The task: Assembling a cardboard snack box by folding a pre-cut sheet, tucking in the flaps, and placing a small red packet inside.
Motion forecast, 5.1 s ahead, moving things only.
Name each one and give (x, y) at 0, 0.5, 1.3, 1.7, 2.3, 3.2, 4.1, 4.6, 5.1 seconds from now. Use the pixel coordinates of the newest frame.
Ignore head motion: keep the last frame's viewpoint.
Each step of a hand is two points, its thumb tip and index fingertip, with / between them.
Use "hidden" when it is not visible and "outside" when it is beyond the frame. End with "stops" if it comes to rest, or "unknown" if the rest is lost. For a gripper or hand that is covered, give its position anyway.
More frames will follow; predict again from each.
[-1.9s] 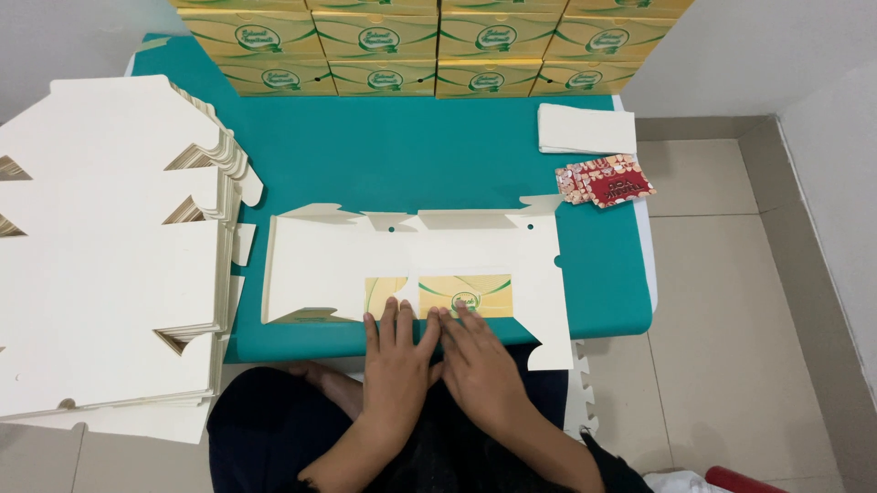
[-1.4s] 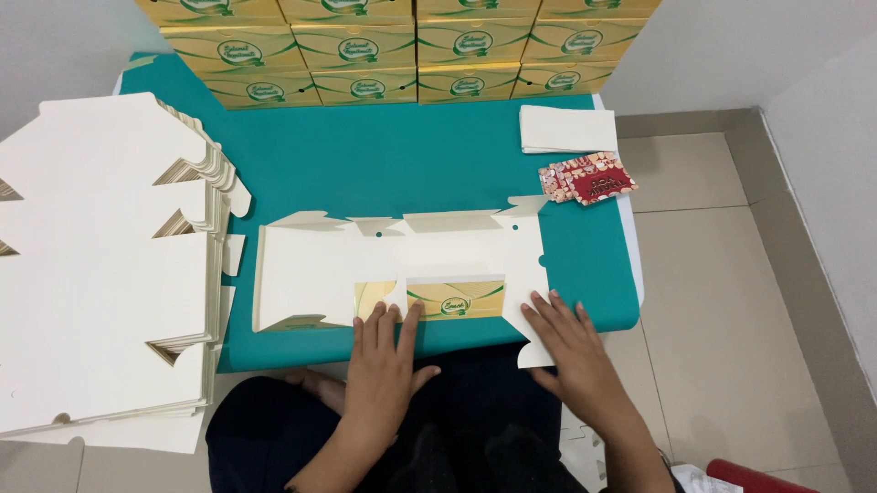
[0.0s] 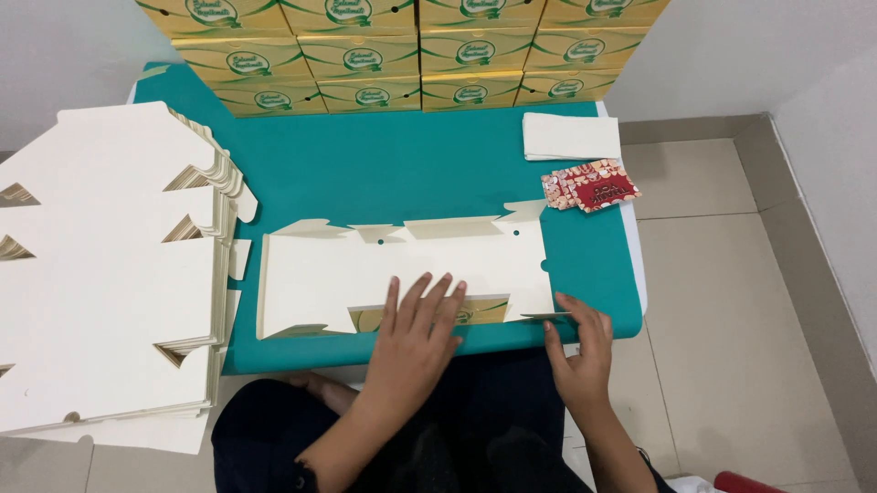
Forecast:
yellow cardboard snack box: (408, 273) (394, 200) (385, 196) (381, 199) (379, 199) (379, 195) (405, 187) stops
left hand: (459, 337)/(460, 282) (436, 244)/(437, 233) (447, 238)/(445, 229) (446, 242)/(443, 235) (422, 231)/(420, 205) (392, 249)/(383, 247) (424, 245)/(428, 241) (428, 250)/(435, 244) (444, 253)/(441, 241)
right hand: (546, 326)/(560, 298) (492, 250)/(489, 244) (485, 237)/(470, 219) (474, 244)/(459, 223) (479, 247)/(464, 235) stops

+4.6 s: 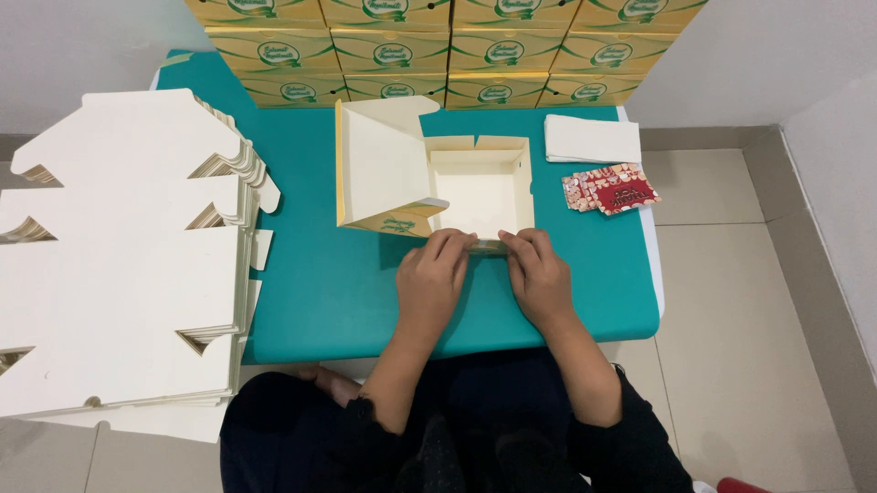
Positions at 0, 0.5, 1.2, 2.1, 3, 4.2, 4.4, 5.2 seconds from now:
yellow cardboard snack box: (441, 183) (442, 182) (453, 207) (484, 182) (488, 179) stops
left hand: (467, 247)/(474, 242) (482, 250)/(480, 238) (407, 254)/(408, 233) (446, 250)/(443, 248) (442, 253)/(442, 245) (431, 246)/(426, 245) (436, 246)/(436, 241) (461, 264)/(455, 256)
right hand: (513, 247)/(502, 237) (511, 249)/(499, 239) (568, 247)/(520, 253) (471, 251)/(467, 235) (477, 246)/(463, 233) (471, 259)/(463, 242) (477, 254)/(464, 240) (471, 257)/(462, 248)

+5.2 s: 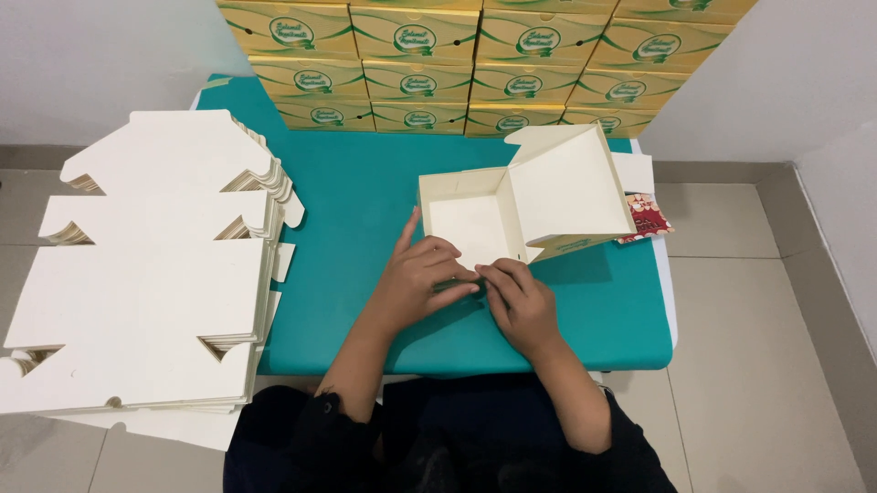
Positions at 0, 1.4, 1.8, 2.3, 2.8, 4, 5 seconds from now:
yellow cardboard snack box: (513, 205) (463, 226) (459, 223) (473, 227) (476, 234) (479, 220) (467, 226)
white folded napkin: (629, 173) (629, 173) (629, 173) (615, 153) (617, 154) (482, 234) (467, 253)
left hand: (477, 285)/(472, 276) (405, 236)/(409, 204) (405, 240)/(404, 207) (414, 242)/(415, 210) (416, 242)/(418, 215) (416, 240)/(424, 205) (410, 238)/(418, 211)
right hand: (488, 278)/(478, 269) (559, 253)/(546, 244) (563, 220)/(559, 207) (561, 172)/(573, 165) (572, 174)/(572, 168) (449, 256)/(456, 256) (551, 264)/(544, 263)

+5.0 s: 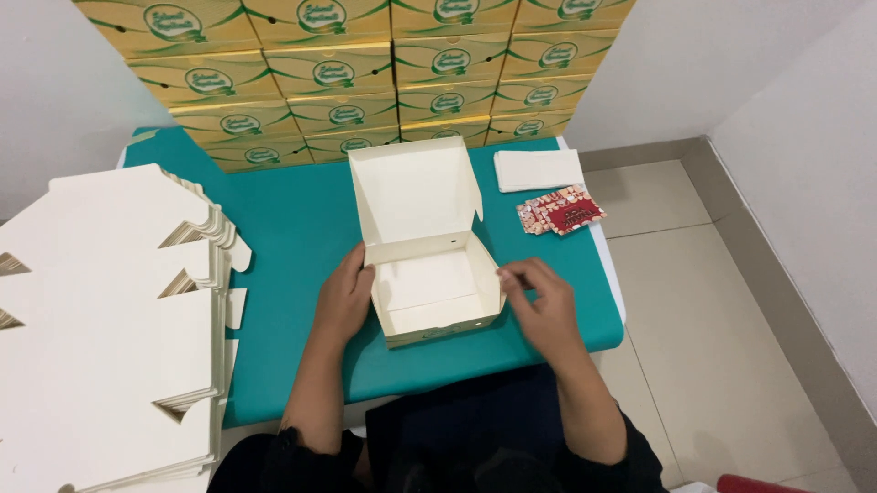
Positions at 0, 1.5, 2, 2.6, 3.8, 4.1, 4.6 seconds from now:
yellow cardboard snack box: (422, 248) (425, 244) (424, 241) (432, 233) (446, 222) stops
red thank-you card: (574, 214) (543, 204) (417, 306) (419, 249) stops
left hand: (367, 270)/(372, 241) (373, 272)/(372, 237) (367, 266)/(370, 230) (372, 245)/(375, 216) (392, 225)/(381, 176) (394, 228)/(382, 176) (396, 231)/(382, 187)
right hand: (503, 274)/(497, 274) (549, 240)/(550, 229) (449, 284)/(441, 282) (514, 183)/(514, 178) (504, 226)/(498, 176) (504, 230)/(498, 180) (504, 234)/(492, 183)

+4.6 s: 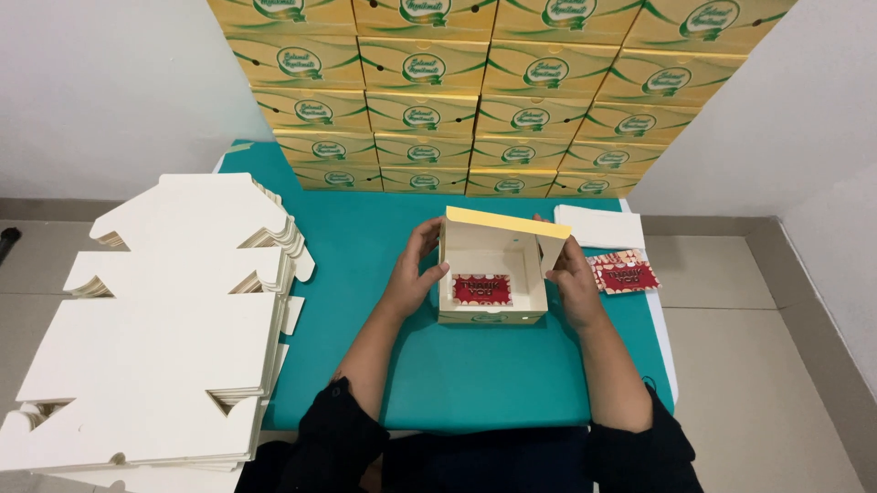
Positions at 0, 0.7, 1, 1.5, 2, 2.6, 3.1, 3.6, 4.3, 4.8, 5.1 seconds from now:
yellow cardboard snack box: (497, 266) (497, 267) (493, 272) (493, 263) (493, 261) (492, 261) (487, 258) (486, 257) (477, 248) outside outside
left hand: (449, 262)/(442, 219) (444, 265)/(439, 219) (440, 266)/(444, 217) (436, 264)/(448, 219) (431, 260)/(447, 223) (463, 285)/(450, 238) (448, 271)/(438, 224) (452, 282)/(429, 223) (440, 271)/(426, 252) (199, 43)/(100, 4) outside
right hand: (552, 280)/(546, 229) (548, 279)/(543, 224) (543, 280)/(541, 224) (543, 276)/(536, 231) (542, 273)/(536, 231) (538, 283)/(534, 255) (544, 278)/(539, 253) (536, 280)/(539, 247) (534, 270)/(531, 258) (347, 94)/(357, 15) (316, 23)/outside

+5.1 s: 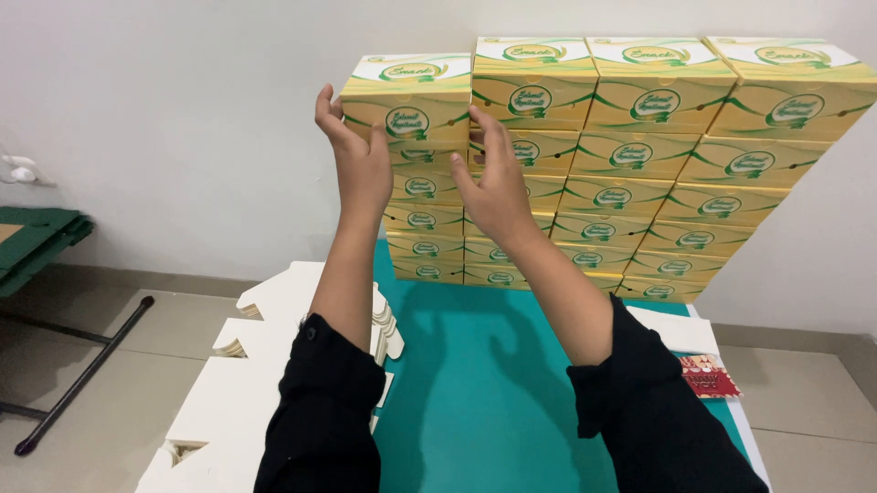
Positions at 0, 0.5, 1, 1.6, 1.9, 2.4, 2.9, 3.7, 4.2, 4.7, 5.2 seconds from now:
yellow cardboard snack box: (408, 107) (426, 83) hidden hidden hidden hidden hidden hidden hidden hidden hidden
flat pre-cut cardboard sheet: (263, 377) (263, 377) (263, 377) (288, 368) (286, 363) (280, 361) (300, 376) (319, 346) (516, 394) (543, 391) (540, 376)
left hand: (375, 132)/(328, 89) (409, 138)/(388, 104) (288, 361)/(289, 337) (245, 480)/(253, 415) (249, 484)/(250, 414) (234, 466)/(234, 426) (264, 462)/(288, 422) (383, 408)/(388, 379) (373, 408)/(368, 370) outside/(505, 476) (497, 448)/(508, 433)
right hand: (456, 159)/(471, 109) (457, 167)/(467, 129) (359, 402)/(345, 370) (308, 472)/(309, 439) (315, 464)/(308, 443) (311, 438)/(311, 437) (373, 470)/(356, 463) (395, 409)/(363, 405) outside outside (608, 454)/(603, 421)

